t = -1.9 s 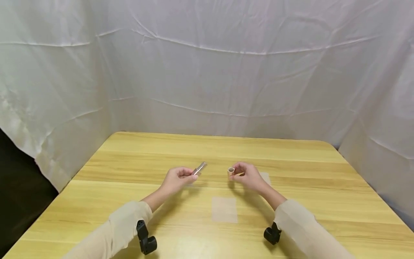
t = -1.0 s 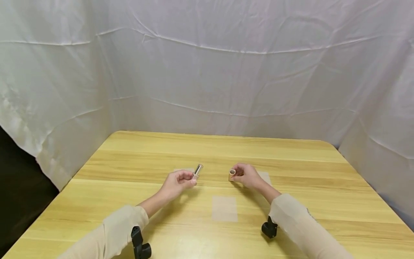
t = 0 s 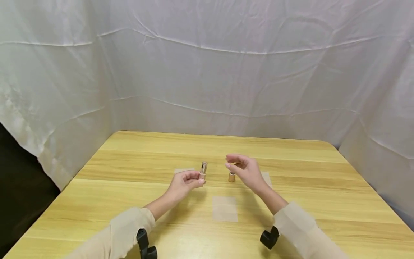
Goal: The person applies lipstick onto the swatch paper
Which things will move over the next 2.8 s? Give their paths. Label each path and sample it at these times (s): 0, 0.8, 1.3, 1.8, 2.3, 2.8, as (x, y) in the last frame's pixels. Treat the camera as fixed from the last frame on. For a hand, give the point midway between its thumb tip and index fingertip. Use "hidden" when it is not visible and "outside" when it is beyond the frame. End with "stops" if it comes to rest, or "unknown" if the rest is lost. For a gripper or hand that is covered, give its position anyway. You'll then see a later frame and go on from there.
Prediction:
red lipstick in rose-gold tube: (202, 173) (212, 175) (212, 177) (213, 177) stops
left hand: (205, 179) (214, 180) (214, 181) (214, 181) (216, 179) (216, 178)
right hand: (227, 161) (214, 168) (213, 172) (215, 173) (217, 170) (218, 170)

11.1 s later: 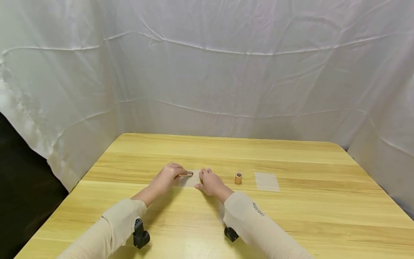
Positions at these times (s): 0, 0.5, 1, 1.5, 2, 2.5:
red lipstick in rose-gold tube: (185, 174) (184, 176) (182, 178) (178, 181) (175, 184) (170, 181)
left hand: (186, 176) (185, 177) (182, 179) (178, 182) (175, 185) (172, 184)

